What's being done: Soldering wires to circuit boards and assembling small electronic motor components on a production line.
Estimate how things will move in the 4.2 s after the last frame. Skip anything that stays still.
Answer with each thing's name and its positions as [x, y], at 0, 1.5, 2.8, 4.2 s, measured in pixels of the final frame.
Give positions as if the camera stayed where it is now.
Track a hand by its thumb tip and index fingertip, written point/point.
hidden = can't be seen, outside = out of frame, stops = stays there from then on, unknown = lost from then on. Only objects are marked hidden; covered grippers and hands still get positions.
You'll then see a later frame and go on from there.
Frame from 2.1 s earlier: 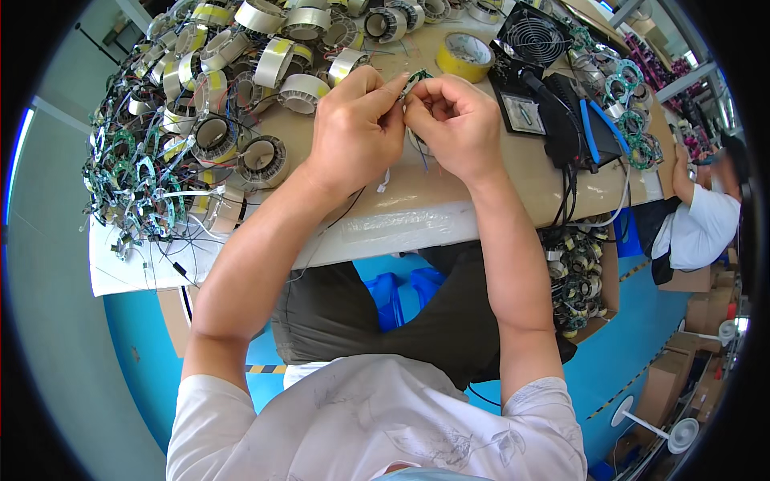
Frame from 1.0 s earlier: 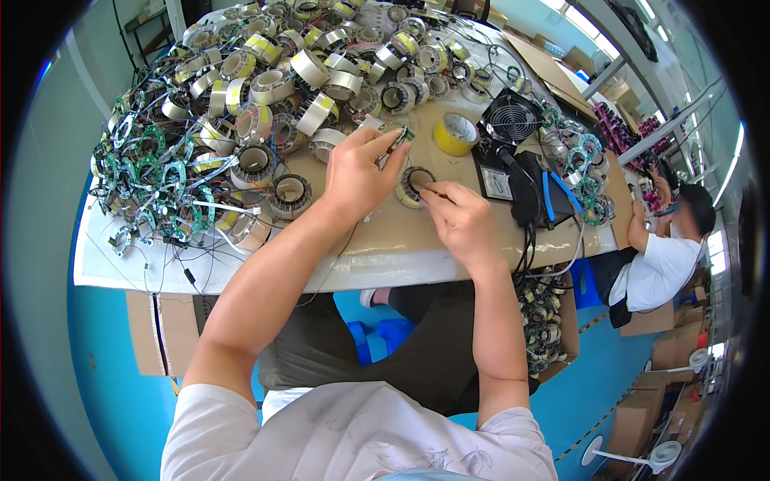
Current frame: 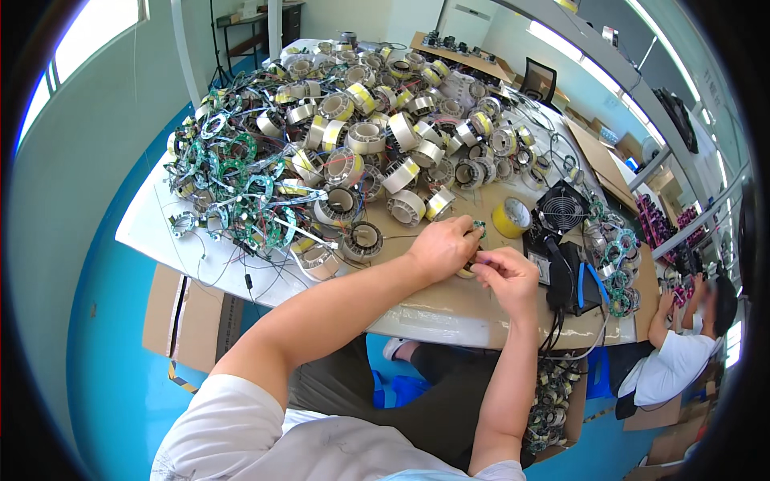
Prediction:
left hand: [472, 249]/[479, 231] [466, 224]/[471, 213] stops
right hand: [477, 266]/[479, 259] [475, 237]/[477, 234] [476, 238]/[476, 234] [485, 229]/[486, 228]

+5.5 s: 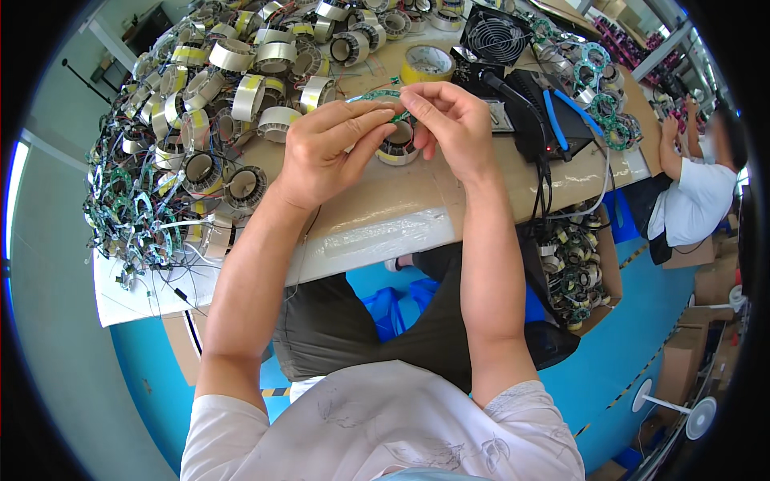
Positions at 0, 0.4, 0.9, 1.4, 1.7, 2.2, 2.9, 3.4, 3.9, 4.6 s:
black soldering iron: [500, 87] [500, 87] [500, 87] [500, 87] [500, 87] [500, 87] [486, 138] [472, 161] [465, 162] [460, 161]
thin solder wire: hidden hidden hidden hidden hidden hidden [318, 240] [324, 223] stops
left hand: [385, 129]/[393, 112] [366, 108]/[360, 71] [359, 119]/[347, 116] [368, 123]/[362, 120] [370, 125]/[363, 121] [366, 123]/[360, 122] [363, 129]/[354, 125] [359, 133]/[351, 127] stops
right hand: [409, 95]/[405, 95] [410, 94]/[405, 90] [408, 95]/[404, 90] [409, 96]/[405, 91] [410, 95]/[406, 91] [506, 92]/[498, 97] [497, 148]/[505, 126] [497, 166]/[485, 151] [490, 163]/[480, 152] [476, 160]/[478, 153]

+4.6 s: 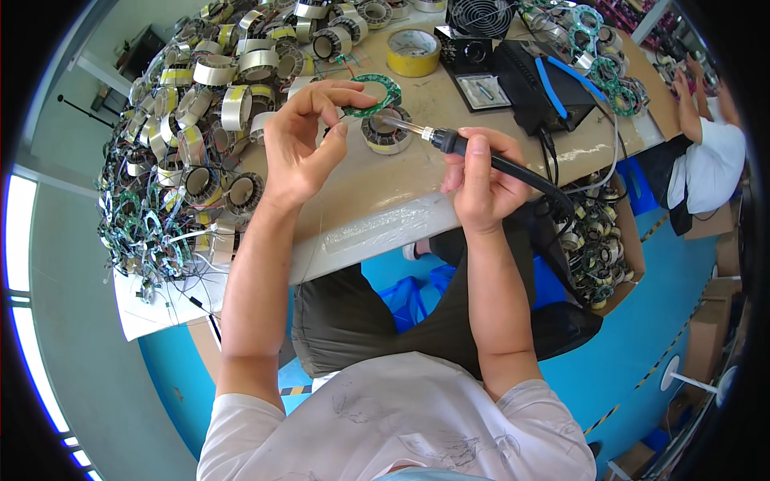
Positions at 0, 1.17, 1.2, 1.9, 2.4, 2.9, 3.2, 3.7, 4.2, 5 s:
green ring circuit board with wires: [373, 95] [365, 94] [363, 94] [369, 93] [372, 93] [371, 93] [372, 91] [369, 95] [357, 105] [372, 94]
black soldering iron: [451, 142] [382, 91] [376, 92] [457, 150] [451, 151] [455, 150] [456, 144] [449, 93] [371, 83] [482, 120]
right hand: [467, 139]/[469, 131] [391, 122]/[366, 103] [387, 123]/[357, 106] [481, 163]/[473, 131] [465, 154]/[464, 137] [472, 153]/[468, 134] [471, 147]/[470, 129] [435, 85]/[429, 61] [383, 112]/[356, 97] [516, 127]/[495, 106]

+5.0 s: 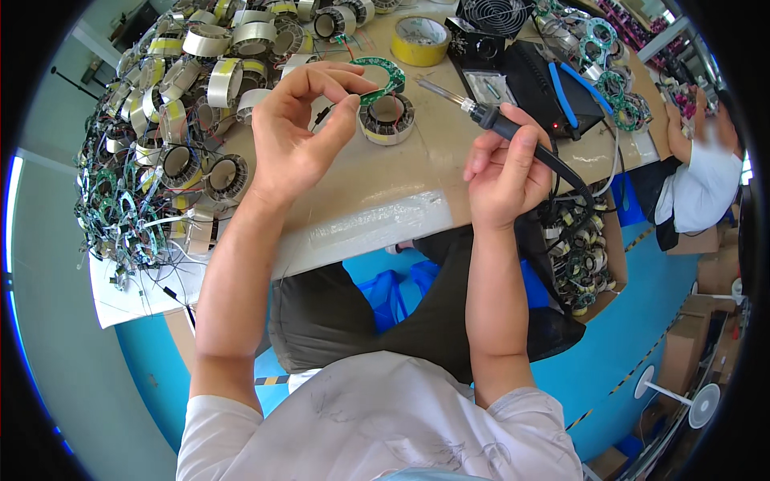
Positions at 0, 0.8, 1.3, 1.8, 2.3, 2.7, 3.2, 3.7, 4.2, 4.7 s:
green ring circuit board with wires: [378, 79] [380, 80] [380, 80] [380, 79] [379, 84] [388, 77] [372, 79] [430, 65] [652, 43] [609, 35]
motor stator with yellow tape: [386, 119] [386, 119] [386, 119] [386, 119] [386, 119] [386, 119] [386, 119] [434, 117] [651, 66] hidden
black soldering iron: [493, 120] [480, 127] [480, 127] [480, 128] [485, 129] [526, 104] [504, 62] stops
left hand: [353, 103]/[345, 102] [357, 105]/[352, 103] [359, 107]/[356, 104] [357, 105]/[357, 104] [357, 110]/[354, 107] [367, 101]/[361, 104] [358, 103]/[349, 103] [320, 99]/[310, 102] [343, 106]/[331, 109] [392, 94]/[381, 98]
right hand: [528, 132]/[508, 107] [510, 131]/[495, 117] [510, 133]/[495, 116] [511, 131]/[497, 117] [520, 137]/[501, 117] [540, 111]/[532, 98] [463, 79]/[453, 73] [459, 75]/[458, 71] [660, 52]/[662, 55] [620, 33]/[617, 18]

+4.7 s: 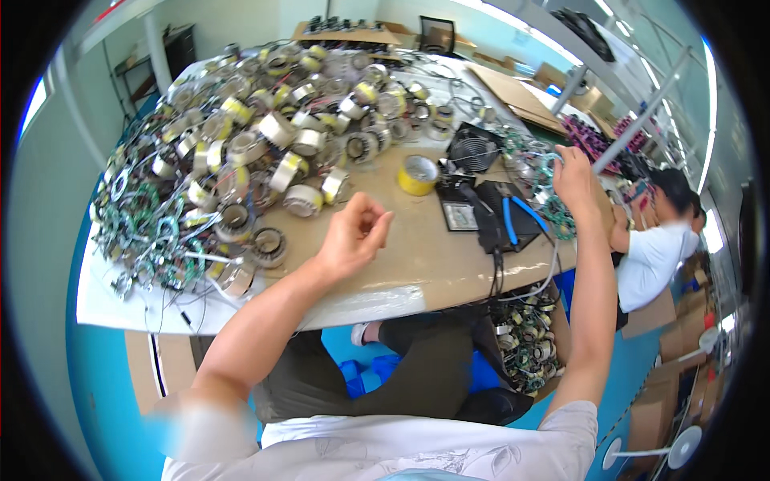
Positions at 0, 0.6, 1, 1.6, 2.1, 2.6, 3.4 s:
motor stator with yellow tape: hidden [374, 135] [383, 134] [376, 230] [360, 222] [362, 219] [375, 225]
green ring circuit board with wires: hidden hidden hidden hidden hidden [111, 196] [284, 211]
left hand: [389, 217]/[381, 218] [369, 228]/[391, 218] [346, 231]/[367, 223] [340, 225]/[365, 218] [164, 139]/[164, 130] [112, 210]/[108, 224] [262, 212]/[259, 207]
right hand: [559, 160]/[559, 148] [357, 149]/[371, 138] [395, 132]/[400, 134] [372, 212]/[374, 203] [349, 231]/[351, 196] [356, 237]/[351, 200] [375, 243]/[356, 211]

